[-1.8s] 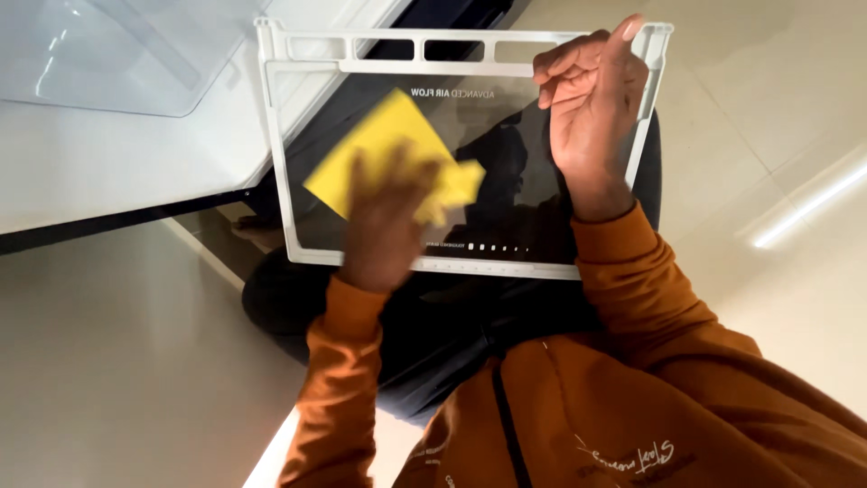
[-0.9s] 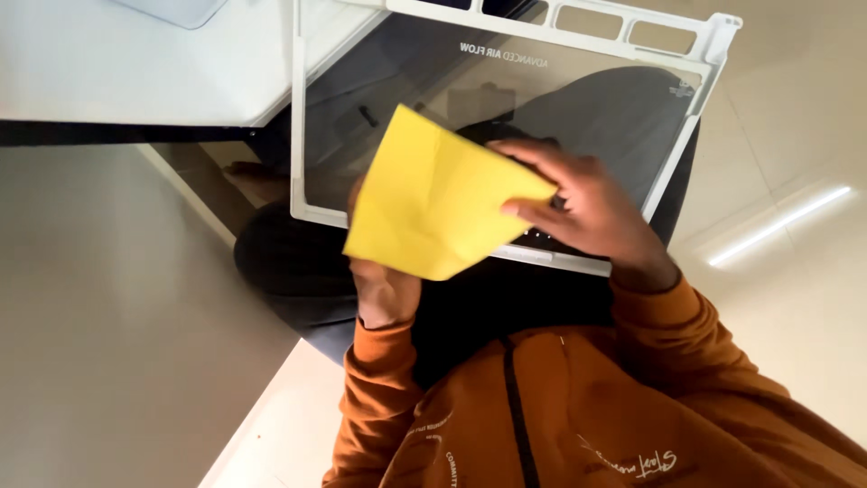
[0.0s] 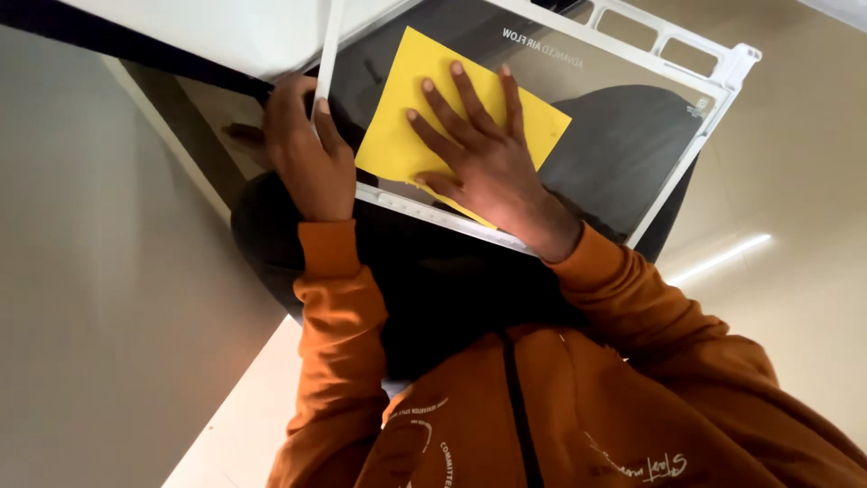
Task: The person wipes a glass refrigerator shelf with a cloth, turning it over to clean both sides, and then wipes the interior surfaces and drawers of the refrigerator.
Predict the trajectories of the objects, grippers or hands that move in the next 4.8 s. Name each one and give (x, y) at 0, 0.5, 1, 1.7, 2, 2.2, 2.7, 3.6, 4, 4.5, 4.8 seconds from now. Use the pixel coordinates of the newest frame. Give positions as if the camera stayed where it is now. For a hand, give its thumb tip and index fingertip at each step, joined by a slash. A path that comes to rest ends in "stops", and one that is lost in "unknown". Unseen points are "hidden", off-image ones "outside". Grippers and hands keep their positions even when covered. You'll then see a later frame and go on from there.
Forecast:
yellow cleaning cloth: (461, 129) (605, 115) (550, 172) (449, 191) (614, 192) (656, 126) (557, 212) (399, 43) (466, 130) (415, 165) (492, 122)
left hand: (323, 100)/(317, 83) (329, 106)/(324, 95) (331, 111)/(329, 101) (323, 110)/(325, 103) (327, 101)/(329, 99) (327, 103)/(333, 110) (328, 102)/(327, 93) (331, 108)/(320, 91) (330, 111)/(329, 95) stops
right hand: (416, 187)/(409, 118) (566, 131)/(550, 117) (542, 204)/(521, 191) (438, 231)/(418, 219) (611, 209)/(588, 197) (636, 141)/(618, 129) (571, 252)/(537, 235) (413, 56)/(360, 39) (495, 139)/(453, 155) (426, 201)/(393, 193) (513, 145)/(467, 145)

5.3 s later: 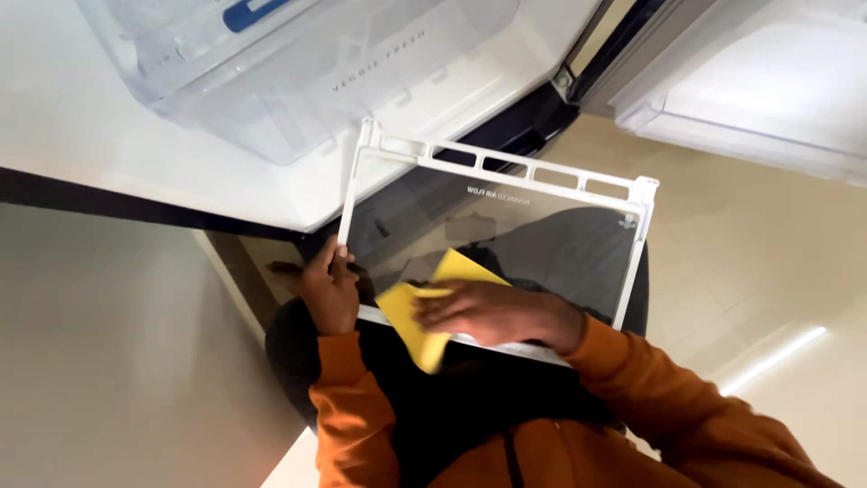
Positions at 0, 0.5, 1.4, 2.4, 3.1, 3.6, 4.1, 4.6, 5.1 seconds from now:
white-framed glass refrigerator shelf: (488, 248) (489, 241) (481, 245) (478, 232) stops
yellow cleaning cloth: (440, 304) (404, 255) (459, 295) (469, 203) (515, 214) (555, 245) (432, 294) (494, 258) (568, 235)
right hand: (446, 333)/(422, 332) (408, 263)/(382, 257) (462, 331)/(440, 318) (469, 224)/(452, 197) (508, 247)/(498, 216) (568, 275)/(540, 249) (423, 317)/(406, 296) (490, 303)/(484, 256) (595, 252)/(559, 235)

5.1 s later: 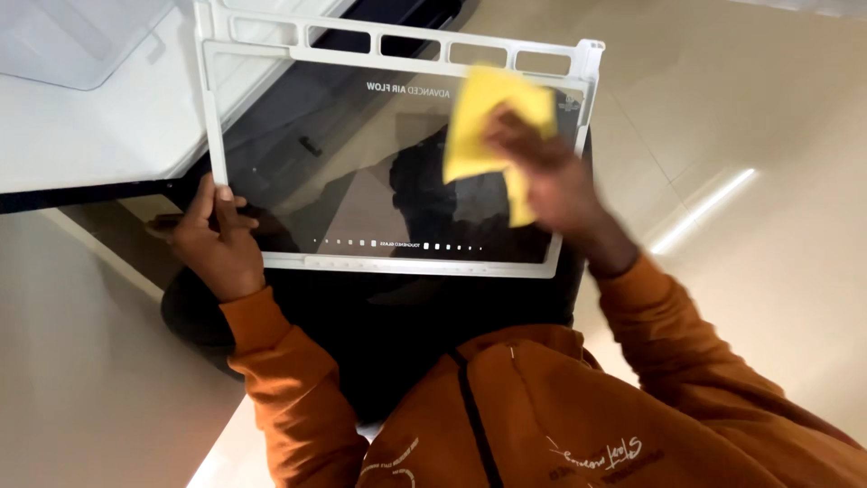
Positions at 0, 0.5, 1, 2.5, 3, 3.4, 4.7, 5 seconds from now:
white-framed glass refrigerator shelf: (400, 156) (411, 155) (375, 152) (390, 147) (394, 153) (396, 149) (395, 163) (391, 173)
yellow cleaning cloth: (501, 136) (362, 213) (554, 113) (429, 277) (460, 286) (462, 278) (241, 59) (255, 71)
left hand: (222, 185)/(220, 169) (237, 183)/(225, 168) (328, 183)/(246, 170) (292, 189)/(292, 183) (297, 192)/(297, 187) (297, 190)/(297, 185) (223, 204)/(230, 179) (226, 205)/(230, 185)
right hand: (533, 151)/(491, 138) (384, 231)/(348, 221) (590, 102)/(582, 88) (457, 304)/(422, 302) (514, 271)/(475, 262) (498, 261)/(475, 242) (292, 87)/(229, 44) (309, 110)/(263, 114)

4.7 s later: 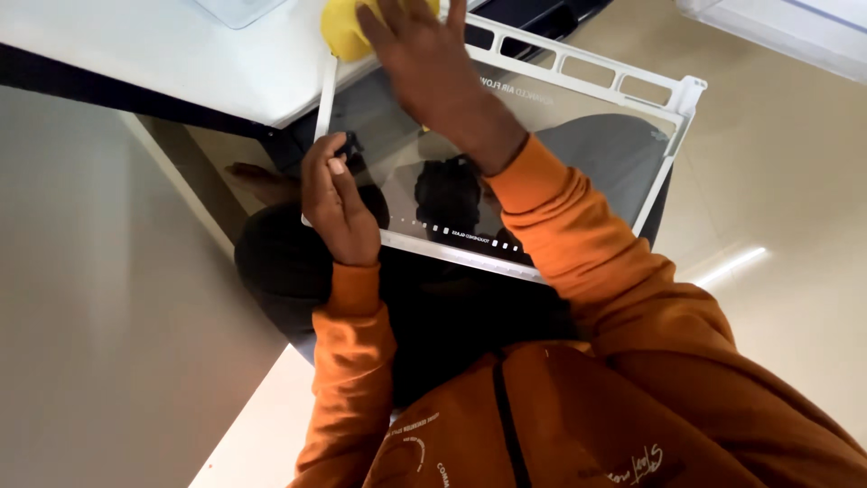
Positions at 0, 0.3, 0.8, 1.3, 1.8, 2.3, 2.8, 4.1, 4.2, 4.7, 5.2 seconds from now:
white-framed glass refrigerator shelf: (494, 152) (488, 161) (488, 160) (486, 163) (490, 177) (526, 170) (535, 150) (539, 164) (533, 157) (526, 149) (514, 139)
yellow cleaning cloth: (373, 27) (380, 41) (407, 118) (478, 68) (627, 133) (718, 184) (775, 154) (780, 196) (765, 194) (710, 184) (799, 142)
left hand: (332, 158)/(339, 137) (334, 160)/(338, 142) (338, 162)/(342, 144) (363, 168)/(350, 133) (359, 178)/(353, 131) (343, 163)/(333, 150) (347, 157)/(333, 135) (359, 150)/(346, 110) (369, 162)/(332, 66) (379, 104)/(350, 38) (375, 100)/(336, 34)
right hand: (409, 63)/(367, 11) (419, 87)/(376, 83) (406, 150)/(382, 137) (491, 101)/(453, 58) (659, 155)/(630, 115) (722, 169)/(740, 137) (783, 157)/(773, 172) (854, 204)/(811, 208) (863, 197)/(805, 200) (786, 183)/(809, 163) outside

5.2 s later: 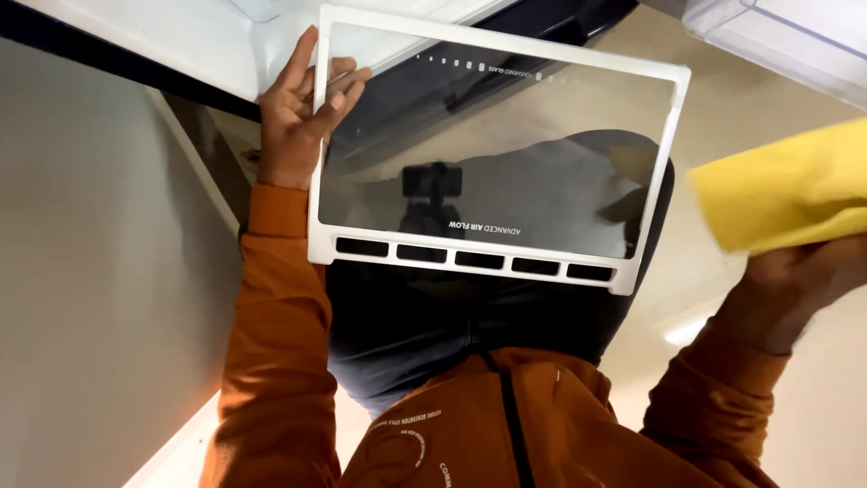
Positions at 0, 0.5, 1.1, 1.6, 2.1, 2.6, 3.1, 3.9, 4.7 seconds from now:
white-framed glass refrigerator shelf: (490, 156) (499, 163) (495, 162) (481, 151) (487, 156) (470, 165) (476, 178) (477, 154) (484, 198)
yellow cleaning cloth: (788, 187) (509, 159) (491, 149) (405, 114) (361, 84) (489, 119) (560, 177) (470, 137) (528, 227)
left hand: (345, 99)/(314, 31) (479, 178)/(438, 114) (567, 219)/(528, 133) (461, 180)/(436, 107) (405, 141)/(389, 86) (501, 186)/(506, 149) (563, 244)/(593, 201) (481, 201)/(484, 157) (525, 295)/(543, 251)
right hand: outside (598, 129)/(603, 84) (649, 128)/(670, 102) (641, 126)/(663, 103) (678, 116)/(675, 103) (707, 124)/(674, 112) (735, 95)/(670, 52) (708, 87)/(643, 92) (689, 123)/(642, 118)

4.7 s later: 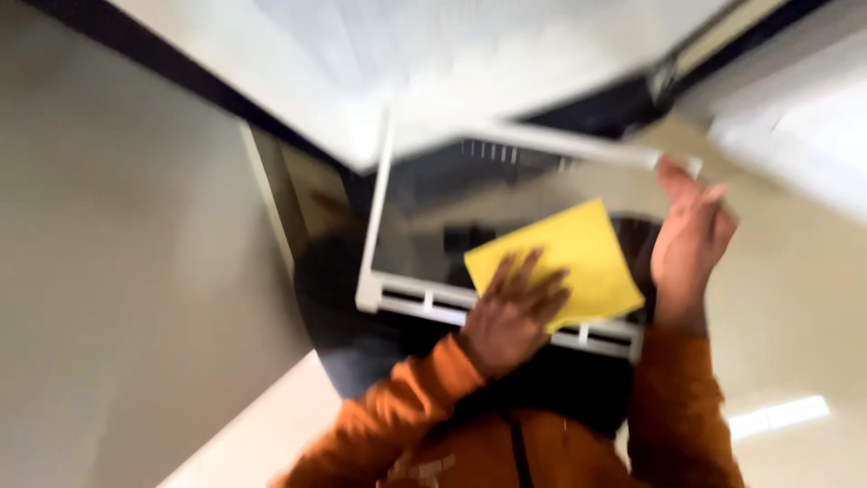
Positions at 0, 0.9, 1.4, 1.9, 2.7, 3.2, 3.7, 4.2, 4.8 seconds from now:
white-framed glass refrigerator shelf: (518, 237) (523, 234) (532, 254) (515, 255) (506, 265) (510, 244) (514, 246) (512, 239) (509, 234)
yellow cleaning cloth: (555, 268) (493, 216) (490, 221) (486, 227) (497, 248) (485, 223) (465, 231) (485, 215) (459, 177)
left hand: (546, 332)/(568, 293) (494, 225)/(493, 211) unknown
right hand: (717, 193)/(672, 181) (696, 231)/(658, 224) (688, 184)/(643, 174) (715, 201)/(662, 187) (688, 214)/(648, 209) (694, 220)/(646, 213) (665, 227)/(622, 226) (706, 184)/(659, 182) (639, 184)/(633, 178)

